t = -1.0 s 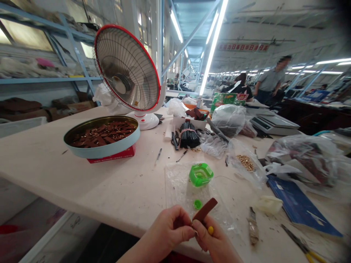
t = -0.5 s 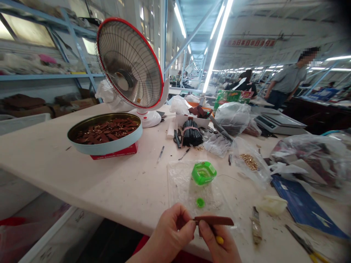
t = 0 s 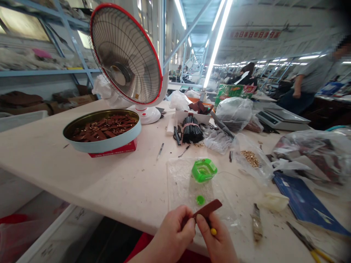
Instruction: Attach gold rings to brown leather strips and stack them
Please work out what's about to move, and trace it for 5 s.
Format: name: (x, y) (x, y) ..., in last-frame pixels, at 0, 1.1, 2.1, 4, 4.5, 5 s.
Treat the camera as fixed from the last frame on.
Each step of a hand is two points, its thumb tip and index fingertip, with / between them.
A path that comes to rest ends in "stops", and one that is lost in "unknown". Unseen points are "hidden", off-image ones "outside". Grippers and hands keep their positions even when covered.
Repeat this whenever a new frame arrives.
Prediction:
yellow-handled awl: (213, 232) (224, 201) (241, 234) hidden hidden hidden
brown leather strip with gold ring: (207, 210) (198, 189) (202, 211) hidden hidden hidden
left hand: (194, 220)/(194, 228) (189, 199)/(186, 204) (187, 220)/(186, 224) (107, 126)/(106, 124) (87, 113)/(86, 113) (176, 196)/(177, 193)
right hand: (198, 215)/(195, 220) (225, 192)/(216, 196) (239, 214)/(226, 218) unknown

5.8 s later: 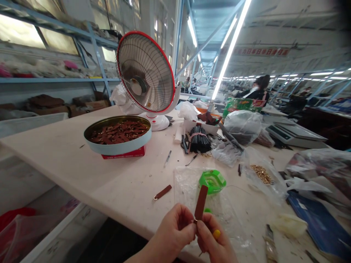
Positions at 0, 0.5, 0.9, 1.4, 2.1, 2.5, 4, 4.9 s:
yellow-handled awl: (216, 235) (219, 230) (220, 230) (219, 232) (230, 254) (225, 257) (230, 218) (260, 251)
brown leather strip with gold ring: (201, 203) (208, 212) (207, 212) (204, 213) (219, 226) (218, 224) (197, 203) (209, 221)
left hand: (197, 227)/(190, 223) (201, 233)/(195, 228) (201, 237)/(194, 233) (201, 236)/(196, 240) (203, 241)/(197, 234) (204, 236)/(205, 236) (192, 213)/(190, 217) (196, 236)/(195, 237)
right hand: (200, 219)/(195, 223) (203, 224)/(197, 221) (204, 224)/(200, 224) (204, 227)/(201, 228) (210, 234)/(207, 227) (207, 232)/(203, 229) (232, 208)/(223, 211) (281, 239)/(254, 241)

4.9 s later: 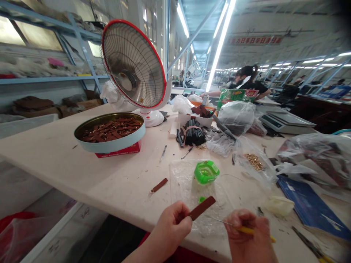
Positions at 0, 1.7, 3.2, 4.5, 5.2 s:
yellow-handled awl: (245, 230) hidden (211, 215) hidden hidden
brown leather strip with gold ring: (201, 208) (154, 181) stops
brown leather strip with gold ring: hidden hidden (205, 197) (212, 212) (213, 214)
left hand: (188, 223)/(187, 224) (117, 133)/(116, 132) (184, 212)/(183, 215) (196, 226)/(186, 221) (200, 223)/(193, 221)

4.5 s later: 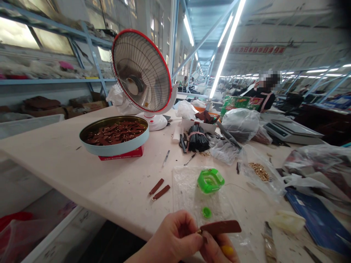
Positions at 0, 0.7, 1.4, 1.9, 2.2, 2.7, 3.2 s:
yellow-handled awl: hidden hidden (238, 224) (232, 217) (249, 228) (239, 239) (224, 242)
brown leather strip with gold ring: (220, 227) (221, 230) (204, 210) (199, 204) (203, 207) (209, 220) (209, 220)
left hand: (204, 242)/(192, 236) (208, 239)/(200, 237) (193, 221)/(190, 222) (190, 213)/(188, 215) (196, 218)/(192, 221) (197, 231)/(193, 233) (195, 233)/(192, 237)

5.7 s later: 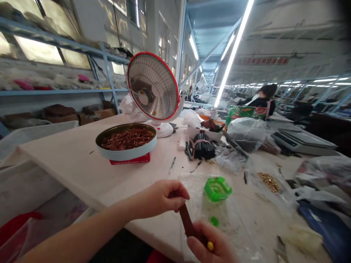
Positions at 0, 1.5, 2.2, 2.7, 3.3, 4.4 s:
yellow-handled awl: hidden (228, 239) (228, 249) (228, 256) (239, 222) (277, 261)
brown leather strip with gold ring: (186, 220) (218, 226) (226, 234) (227, 236) (205, 212) (213, 227)
left hand: (184, 199)/(185, 196) (213, 245)/(205, 241) (214, 243)/(201, 242) (211, 239)/(211, 244) (200, 212)/(197, 218) (202, 236)/(200, 240)

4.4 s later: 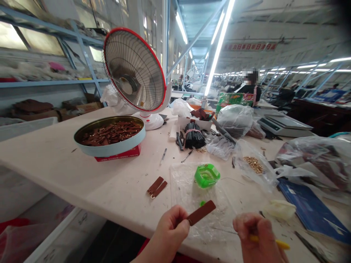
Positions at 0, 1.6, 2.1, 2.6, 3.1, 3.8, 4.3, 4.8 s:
yellow-handled awl: (256, 239) hidden hidden (220, 223) (209, 227) (210, 223) (212, 228) (215, 234)
brown leather strip with gold ring: (201, 213) (156, 186) stops
brown leather strip with gold ring: hidden hidden hidden (210, 206) (208, 211) (201, 208) (209, 218) (206, 214)
left hand: (188, 224)/(186, 228) (119, 136)/(118, 133) (121, 126)/(118, 125) (192, 217)/(187, 219) (190, 220)/(188, 235) (193, 233)/(190, 230) (196, 234)/(186, 231) (192, 225)/(190, 228)

